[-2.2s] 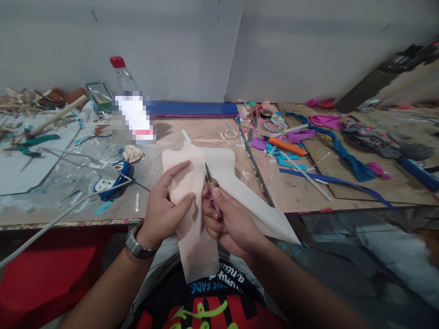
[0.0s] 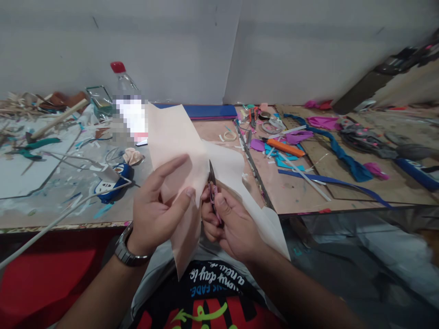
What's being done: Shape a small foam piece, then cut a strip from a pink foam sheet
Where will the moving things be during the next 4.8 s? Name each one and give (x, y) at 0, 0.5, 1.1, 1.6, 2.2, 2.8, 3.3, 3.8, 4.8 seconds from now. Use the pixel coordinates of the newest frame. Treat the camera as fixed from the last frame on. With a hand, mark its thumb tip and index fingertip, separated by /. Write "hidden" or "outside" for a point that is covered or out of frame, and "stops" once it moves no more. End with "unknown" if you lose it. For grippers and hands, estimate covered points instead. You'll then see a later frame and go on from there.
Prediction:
pale pink foam sheet: (198, 172) (197, 172) (195, 183) (191, 181) (187, 168) stops
left hand: (192, 188)/(184, 156) (191, 189)/(184, 157) (178, 175)/(169, 142) (177, 163)/(178, 148) (183, 179)/(171, 143) (185, 173)/(173, 140) (182, 172)/(172, 140) (185, 174)/(173, 140) (188, 178)/(173, 140)
right hand: (215, 189)/(205, 200) (214, 189)/(206, 201) (210, 193)/(203, 204) (208, 196)/(201, 208) (213, 196)/(198, 205) (211, 191)/(196, 200) (211, 193)/(198, 202) (211, 190)/(199, 201) (215, 193)/(203, 204)

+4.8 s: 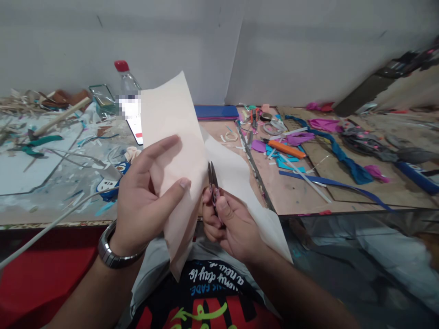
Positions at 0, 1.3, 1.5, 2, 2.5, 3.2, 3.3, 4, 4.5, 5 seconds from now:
pale pink foam sheet: (193, 166) (198, 167) (198, 163) (187, 150) stops
small pink-handled scissors: (214, 187) (216, 185) (216, 160) (200, 128) (202, 133) (203, 140) (202, 140) (196, 146) (198, 143) (199, 143)
left hand: (191, 178)/(177, 139) (187, 170)/(181, 134) (188, 141)/(187, 118) (184, 115)/(172, 89) (186, 122)/(176, 99) (184, 134)/(174, 107) stops
right hand: (218, 192)/(206, 203) (220, 191)/(205, 197) (217, 164)/(207, 170) (200, 127)/(195, 134) (200, 135)/(199, 141) (203, 139)/(201, 145) (203, 138)/(201, 145) (196, 148)/(194, 150) (198, 145)/(196, 149) (198, 144)/(196, 150)

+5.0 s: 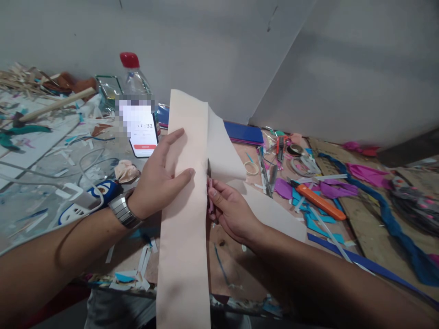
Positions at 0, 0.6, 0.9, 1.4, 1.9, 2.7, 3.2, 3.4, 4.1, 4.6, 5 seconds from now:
pale pink foam sheet: (189, 197) (190, 198) (190, 198) (190, 199) (190, 199) (190, 198) (191, 200) (191, 201) (192, 203) stops
right hand: (208, 188)/(203, 187) (207, 188)/(202, 188) (207, 188)/(202, 188) (207, 188)/(204, 189) (207, 188)/(205, 190) (209, 187)/(203, 183) (208, 188)/(202, 186) (208, 188)/(203, 186) (210, 187)/(204, 183) (212, 185)/(205, 177) (213, 185)/(207, 179)

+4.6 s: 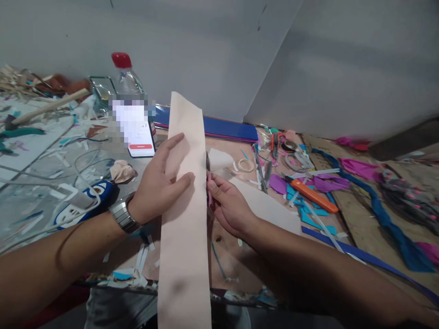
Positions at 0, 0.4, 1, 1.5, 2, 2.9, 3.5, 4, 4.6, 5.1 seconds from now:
left hand: (190, 175)/(185, 134) (193, 177)/(186, 137) (194, 176)/(186, 137) (193, 176)/(186, 138) (194, 177)/(186, 139) (192, 173)/(183, 136) (191, 175)/(183, 137) (192, 171)/(179, 133) (190, 163)/(176, 129) (183, 158)/(180, 133)

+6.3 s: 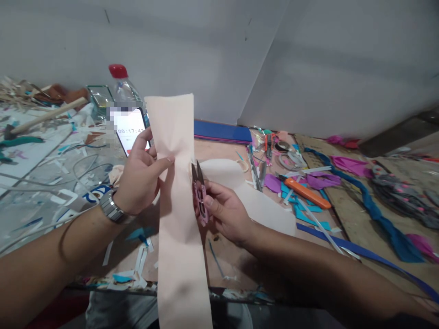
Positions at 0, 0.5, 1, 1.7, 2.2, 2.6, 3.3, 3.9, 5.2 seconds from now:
pale pink foam sheet: (178, 199) (178, 199) (181, 202) (183, 206) stops
small pink-handled scissors: (200, 189) (200, 185) (201, 179) (203, 179) (202, 179) (202, 178) (202, 178) (206, 173) (203, 173)
left hand: (177, 155)/(162, 125) (179, 155)/(157, 128) (187, 169)/(169, 130) (184, 171)/(181, 139) (185, 172)/(182, 139) (187, 172)/(181, 139) (186, 169)/(178, 136) (190, 171)/(180, 136) (189, 172)/(182, 136)
right hand: (203, 198)/(192, 188) (198, 193)/(194, 183) (200, 185)/(195, 179) (202, 181)/(196, 183) (201, 183)/(195, 184) (201, 182)/(195, 183) (201, 182)/(195, 180) (206, 177)/(197, 171) (201, 181)/(194, 174)

